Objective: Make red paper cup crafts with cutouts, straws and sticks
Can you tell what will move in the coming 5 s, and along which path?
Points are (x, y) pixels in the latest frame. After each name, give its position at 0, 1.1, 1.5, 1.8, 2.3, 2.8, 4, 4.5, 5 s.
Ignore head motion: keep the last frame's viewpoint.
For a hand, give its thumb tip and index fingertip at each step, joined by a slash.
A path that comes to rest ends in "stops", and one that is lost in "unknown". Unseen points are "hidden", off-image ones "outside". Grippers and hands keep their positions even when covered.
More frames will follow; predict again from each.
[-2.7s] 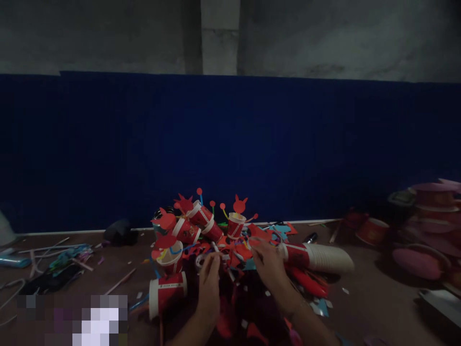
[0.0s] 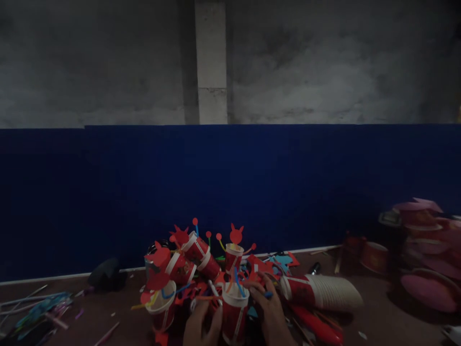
red paper cup with blue and orange straws: (234, 313) (224, 319) stops
left hand: (218, 304)/(219, 307) (221, 298)/(224, 299) (223, 301)/(225, 297) (226, 303)/(227, 299) (224, 305)/(226, 299) (224, 300)/(226, 305) (223, 301)/(224, 297) (227, 308)/(229, 302) (226, 309)/(229, 302)
right hand: (250, 287)/(256, 269) (234, 297)/(235, 304) (234, 301)/(235, 306) (233, 300)/(233, 306) (230, 297)/(230, 305) (229, 300)/(230, 308) (229, 297)/(227, 305) (232, 302)/(229, 310) (232, 303)/(229, 314)

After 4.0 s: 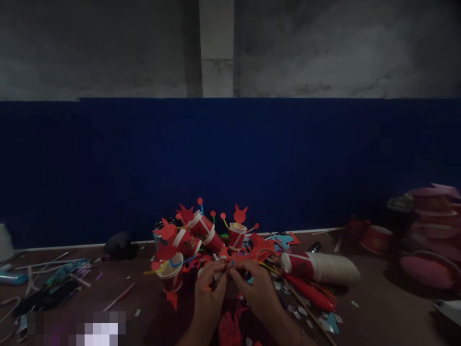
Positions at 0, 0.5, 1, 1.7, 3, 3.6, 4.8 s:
red paper cup with blue and orange straws: (230, 290) (230, 290) (230, 290) (230, 290) (218, 291) (233, 317) (234, 319)
red paper animal head cutout: (230, 330) (230, 330) (230, 330) (230, 330) (235, 270) (233, 260) (231, 264)
left hand: (227, 271)/(228, 268) (231, 277)/(233, 273) (230, 278)/(233, 272) (218, 265)/(219, 262) (216, 259)/(216, 255) (233, 272)/(231, 271) (234, 272)/(232, 273)
right hand: (233, 268)/(231, 275) (236, 272)/(232, 279) (236, 273)/(233, 282) (247, 262)/(246, 268) (245, 272)/(240, 276) (241, 258)/(234, 254) (241, 262)/(233, 258)

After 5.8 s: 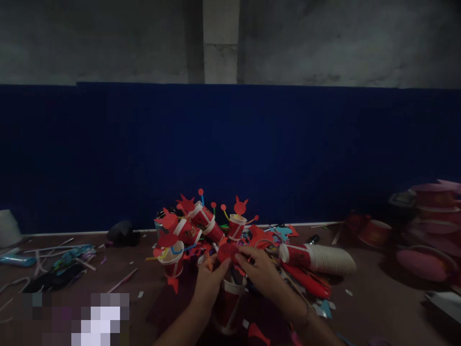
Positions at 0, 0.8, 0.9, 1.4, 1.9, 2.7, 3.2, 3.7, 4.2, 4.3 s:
red paper cup with blue and orange straws: (230, 304) (238, 276) (241, 278) (239, 278) (227, 268) (223, 267) (221, 265) (225, 261) (229, 263) (229, 262)
red paper animal head cutout: (228, 253) (240, 239) (245, 242) (250, 240) (228, 230) (222, 233) (218, 232) (220, 234) (218, 240) (218, 240)
left hand: (233, 258)/(231, 254) (240, 273)/(226, 241) (241, 275)/(226, 241) (240, 272)/(225, 242) (225, 253)/(221, 245) (220, 253)/(215, 254) (218, 254)/(210, 254) (219, 265)/(215, 248) (230, 279)/(234, 255) (233, 277)/(235, 255)
right hand: (236, 255)/(234, 264) (243, 248)/(241, 246) (240, 250)/(240, 249) (241, 246)/(242, 251) (249, 241)/(248, 242) (234, 321)/(226, 311) (236, 292)/(226, 289) (250, 265)/(238, 257) (250, 276)/(240, 274) (249, 273)/(240, 270)

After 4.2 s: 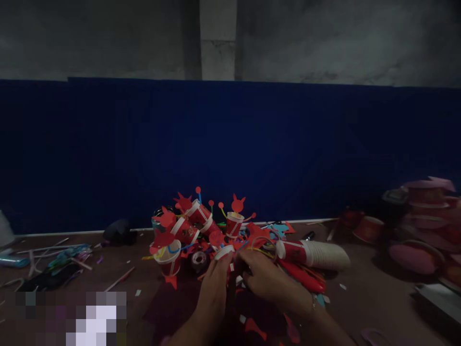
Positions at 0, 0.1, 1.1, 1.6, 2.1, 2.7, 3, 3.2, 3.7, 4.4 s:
left hand: (227, 276)/(231, 252) (231, 274)/(233, 252) (225, 263)/(230, 265) (221, 261)/(221, 247) (227, 272)/(231, 250) (227, 264)/(229, 256) (228, 264)/(230, 262) (227, 263)/(230, 265) (223, 258)/(223, 262) (221, 251)/(228, 252)
right hand: (247, 272)/(238, 271) (246, 269)/(237, 267) (258, 247)/(254, 244) (238, 252)/(231, 246) (237, 257)/(228, 253) (235, 261)/(225, 260) (234, 261)/(227, 265) (234, 263)/(228, 267) (251, 246)/(245, 244) (233, 253)/(234, 258)

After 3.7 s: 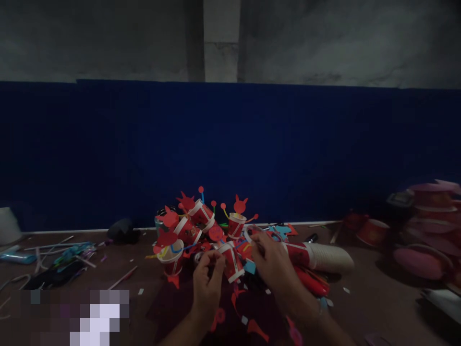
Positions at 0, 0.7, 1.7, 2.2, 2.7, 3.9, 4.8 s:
left hand: (225, 258)/(225, 263) (224, 252)/(230, 253) unknown
right hand: (254, 248)/(247, 245) (236, 254)/(237, 259) (235, 267)/(230, 272) (237, 254)/(239, 258) (237, 249)/(240, 257) (231, 264)/(230, 269) (234, 271)/(233, 272)

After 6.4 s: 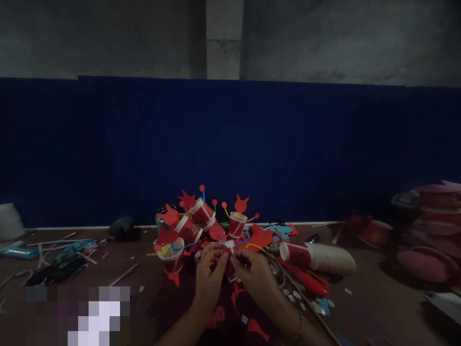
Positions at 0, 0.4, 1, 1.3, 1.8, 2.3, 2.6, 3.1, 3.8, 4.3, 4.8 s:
red paper cup with blue and orange straws: (230, 260) (230, 260) (230, 260) (230, 260) (230, 260) (230, 260) (230, 260) (231, 261) (251, 297) stops
red paper animal head cutout: (217, 232) (217, 232) (217, 232) (217, 232) (217, 232) (217, 232) (217, 232) (217, 233) (255, 251) stops
left hand: (227, 252)/(227, 257) (227, 253)/(229, 260) (225, 254)/(227, 260) (226, 255)/(229, 262) (227, 256)/(229, 263) (225, 252)/(225, 260) (231, 257)/(229, 268) (224, 257)/(224, 242) (243, 291)/(258, 296) (238, 296)/(257, 298) (241, 297)/(259, 295)
right hand: (233, 258)/(232, 268) (233, 258)/(234, 270) (236, 258)/(233, 268) (236, 258)/(234, 269) (235, 258)/(236, 270) (245, 256)/(246, 267) (262, 257)/(256, 248) (243, 254)/(240, 255) (261, 231)/(259, 232) (255, 236)/(253, 235) (254, 236)/(251, 235)

